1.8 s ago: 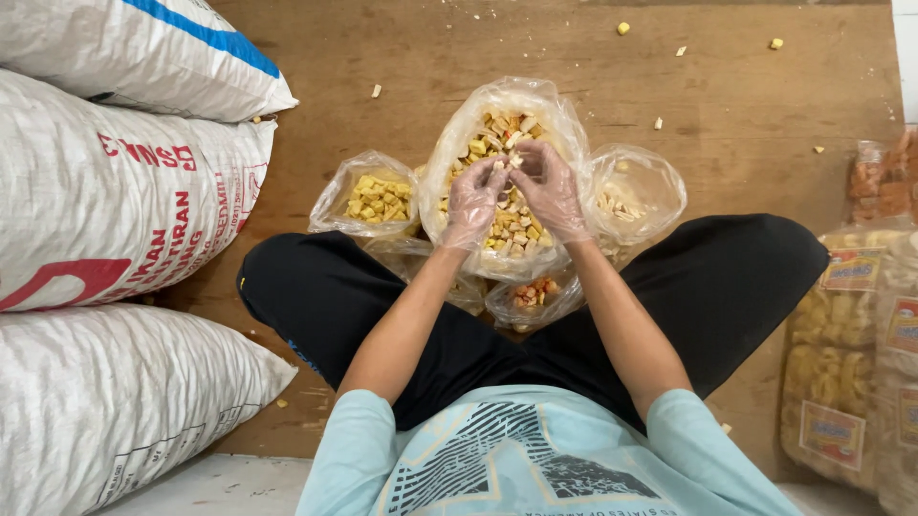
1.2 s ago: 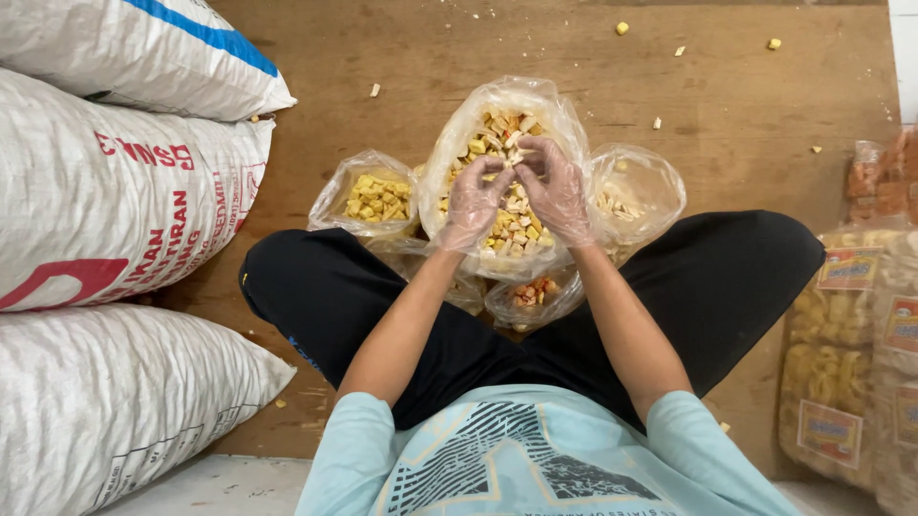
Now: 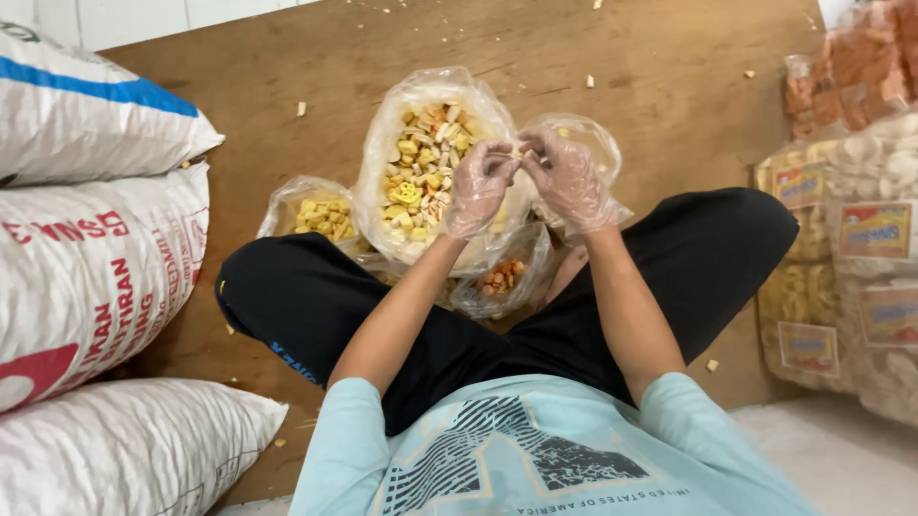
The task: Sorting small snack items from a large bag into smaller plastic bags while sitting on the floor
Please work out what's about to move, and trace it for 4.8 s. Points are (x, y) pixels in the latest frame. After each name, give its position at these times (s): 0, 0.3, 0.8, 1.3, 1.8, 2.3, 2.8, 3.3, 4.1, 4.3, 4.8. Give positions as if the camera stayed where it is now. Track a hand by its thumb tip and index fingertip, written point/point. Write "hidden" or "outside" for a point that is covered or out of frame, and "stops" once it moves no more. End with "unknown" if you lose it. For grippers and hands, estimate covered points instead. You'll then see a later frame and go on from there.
white snack sticks: (516, 153) (570, 134) hidden hidden hidden hidden hidden hidden hidden hidden hidden
small yellowish snack piece: hidden hidden hidden hidden hidden (449, 172) (408, 221) (372, 289) hidden hidden hidden
left hand: (516, 161)/(510, 144) (564, 151)/(565, 119) (438, 172)/(440, 160) (449, 211)/(459, 203) (455, 195)/(449, 192) (443, 179)/(445, 165) (400, 226)/(406, 215) (365, 298)/(367, 287) (404, 222)/(404, 216) (412, 223)/(417, 224) (424, 234)/(422, 232)
right hand: (522, 160)/(522, 138) (577, 141)/(577, 113) (492, 181)/(487, 159) (471, 192)/(462, 181) (483, 182)/(473, 175) (457, 176)/(454, 161) (408, 226)/(403, 209) (376, 297)/(370, 288) (419, 234)/(412, 226) (438, 232)/(434, 224) (442, 230)/(448, 217)

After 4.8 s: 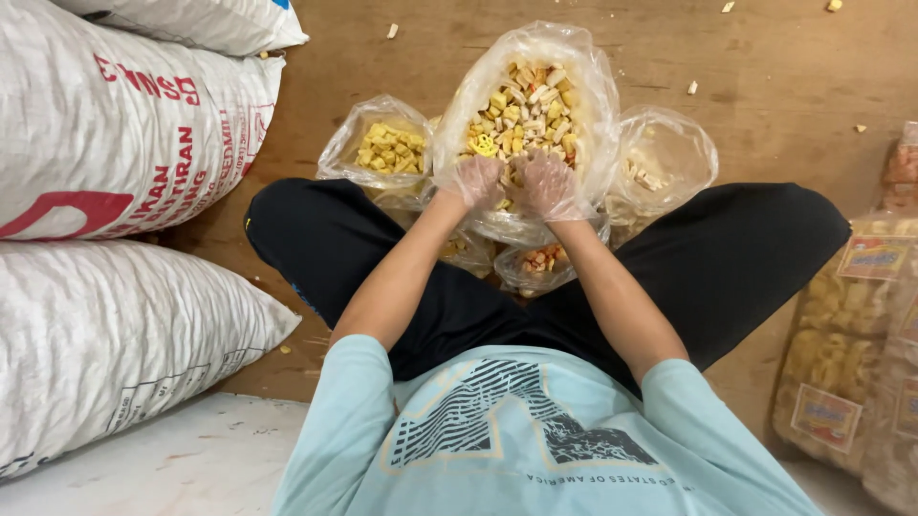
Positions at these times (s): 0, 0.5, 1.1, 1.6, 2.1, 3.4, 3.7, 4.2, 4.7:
yellow snack cubes: hidden hidden (524, 136) (480, 141) hidden hidden hidden hidden hidden
left hand: (487, 188)/(485, 186) (503, 192)/(506, 188) (532, 134)/(530, 130) (481, 131)/(473, 138) (356, 120)/(325, 94) (512, 139)/(515, 143) (525, 132)/(545, 120) (533, 134)/(538, 117) (511, 111)/(515, 108)
right hand: (509, 188)/(519, 176) (526, 177)/(531, 173) (520, 135)/(526, 124) (471, 152)/(478, 134) (392, 141)/(396, 124) (529, 144)/(533, 131) (532, 136)/(527, 130) (535, 129)/(531, 108) (511, 130)/(512, 106)

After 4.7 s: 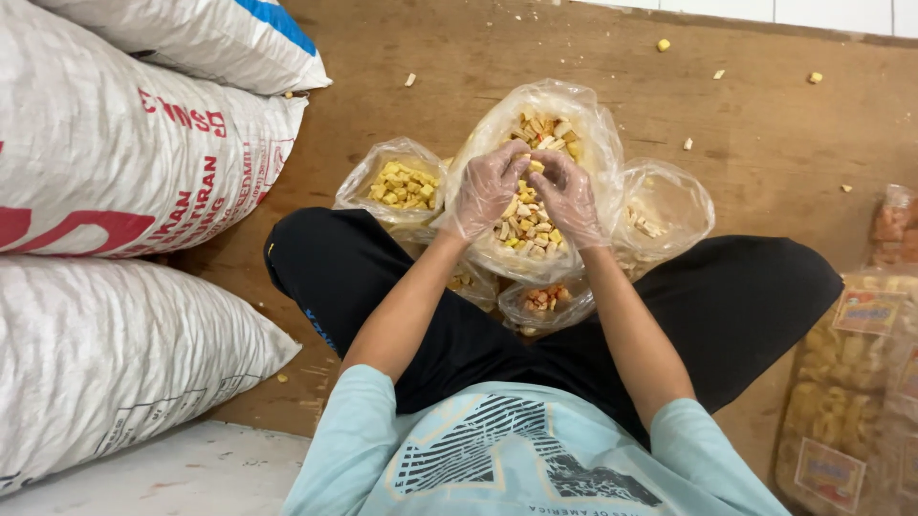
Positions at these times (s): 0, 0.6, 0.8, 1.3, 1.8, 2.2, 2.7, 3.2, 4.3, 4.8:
yellow snack cubes: (534, 166) (403, 162) hidden hidden hidden hidden hidden hidden hidden hidden
left hand: (529, 156)/(532, 154) (399, 160)/(399, 153) (380, 162)/(368, 147) (502, 173)/(505, 160) (514, 170)/(525, 141) (518, 186)/(521, 181) (524, 198)/(525, 188) (492, 171)/(491, 156) (477, 173)/(477, 152) (514, 194)/(516, 187)
right hand: (527, 173)/(529, 152) (405, 175)/(405, 149) (403, 164)/(401, 139) (516, 207)/(512, 188) (533, 213)/(534, 204) (533, 214)/(540, 211) (556, 174)/(555, 157) (516, 160)/(519, 150) (505, 179)/(506, 168) (521, 205)/(515, 195)

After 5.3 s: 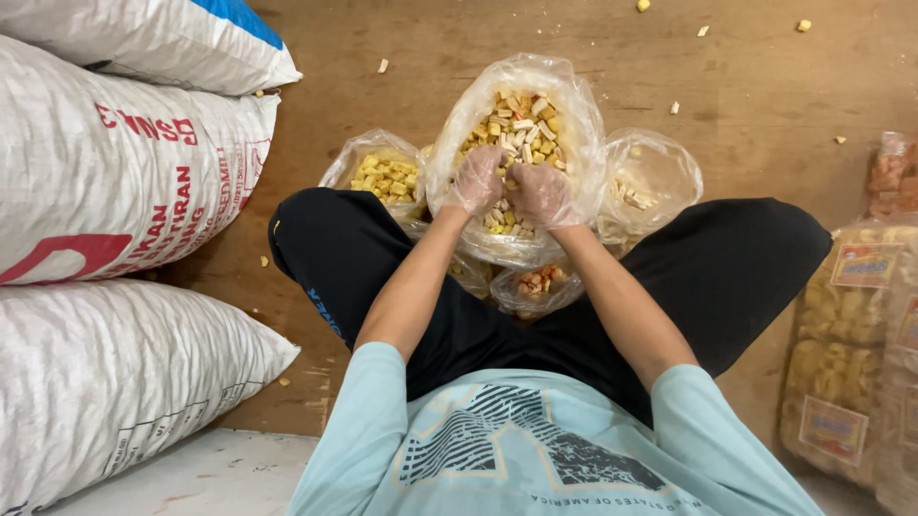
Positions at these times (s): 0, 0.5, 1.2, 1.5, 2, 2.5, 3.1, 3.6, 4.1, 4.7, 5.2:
yellow snack cubes: hidden (492, 146) (354, 154) hidden hidden hidden hidden hidden hidden hidden hidden
yellow snack cubes: hidden hidden hidden hidden hidden hidden hidden (518, 152) (467, 152) (350, 160) hidden
left hand: (498, 177)/(504, 167) (482, 141)/(479, 139) (337, 153)/(340, 164) (331, 155)/(323, 164) (401, 147)/(392, 147) (490, 165)/(494, 159) (483, 172)/(485, 175) (513, 157)/(512, 143) (460, 160)/(456, 147) (345, 167)/(333, 156) (375, 155)/(362, 143)
right hand: (506, 192)/(507, 179) (487, 148)/(501, 133) (348, 159)/(361, 147) (341, 163)/(352, 149) (422, 143)/(429, 134) (498, 174)/(489, 161) (516, 178)/(515, 176) (516, 159)/(519, 147) (461, 162)/(464, 145) (350, 168)/(363, 150) (413, 151)/(417, 139)

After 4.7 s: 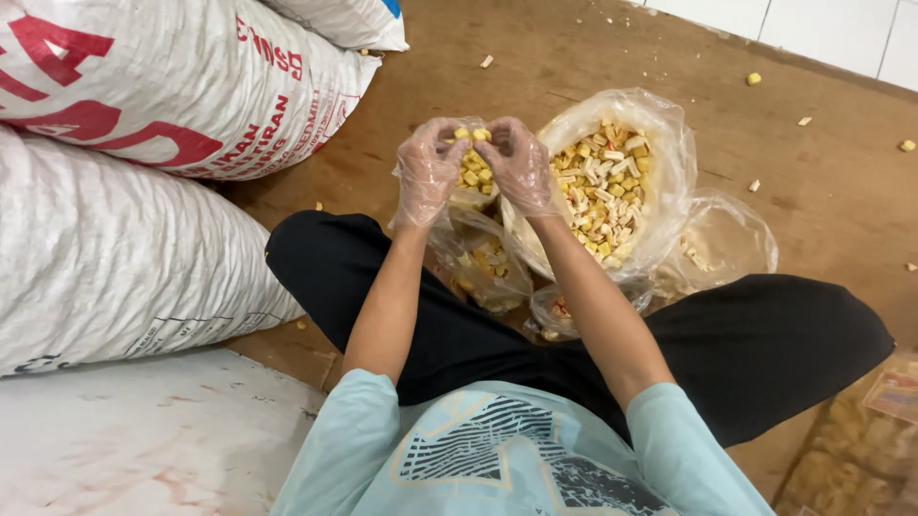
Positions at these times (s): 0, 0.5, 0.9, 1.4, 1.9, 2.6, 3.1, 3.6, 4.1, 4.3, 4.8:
white snack stick: hidden hidden hidden hidden hidden hidden hidden (614, 189) (619, 167) (610, 170) hidden
left hand: (469, 139)/(462, 125) (498, 137)/(491, 122) (579, 186)/(594, 173) (567, 200)/(579, 174) (563, 205)/(564, 185) (588, 209)/(578, 199) (590, 213)/(591, 191) (608, 196)/(611, 192) (619, 180)/(613, 181) (607, 185)/(612, 172) (616, 191)/(611, 161)
right hand: (467, 142)/(483, 130) (528, 145)/(536, 135) (581, 201)/(585, 188) (617, 211)/(635, 191) (629, 197)/(652, 164) (619, 182)/(635, 165) (610, 187)/(619, 184) (601, 197)/(611, 185) (607, 207)/(620, 173) (630, 197)/(628, 172) (621, 192)/(633, 166)

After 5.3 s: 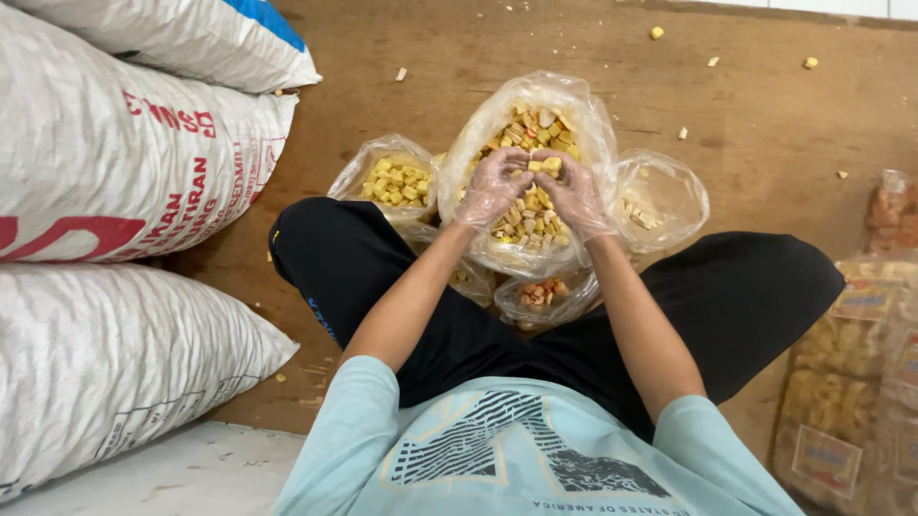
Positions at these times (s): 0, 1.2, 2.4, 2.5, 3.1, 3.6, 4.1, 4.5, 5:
left hand: (531, 172)/(527, 151) (356, 165)/(338, 152) (511, 185)/(517, 177) (512, 186)/(515, 180) (527, 181)/(517, 183) (530, 177)/(541, 161) (536, 181)/(542, 164) (531, 178)/(533, 164) (532, 178)/(524, 168)
right hand: (534, 177)/(534, 152) (380, 164)/(381, 140) (537, 190)/(527, 181) (536, 187)/(528, 179) (526, 189)/(524, 168) (542, 168)/(540, 150) (535, 169)/(526, 162) (527, 179)/(529, 164) (517, 190)/(521, 147)

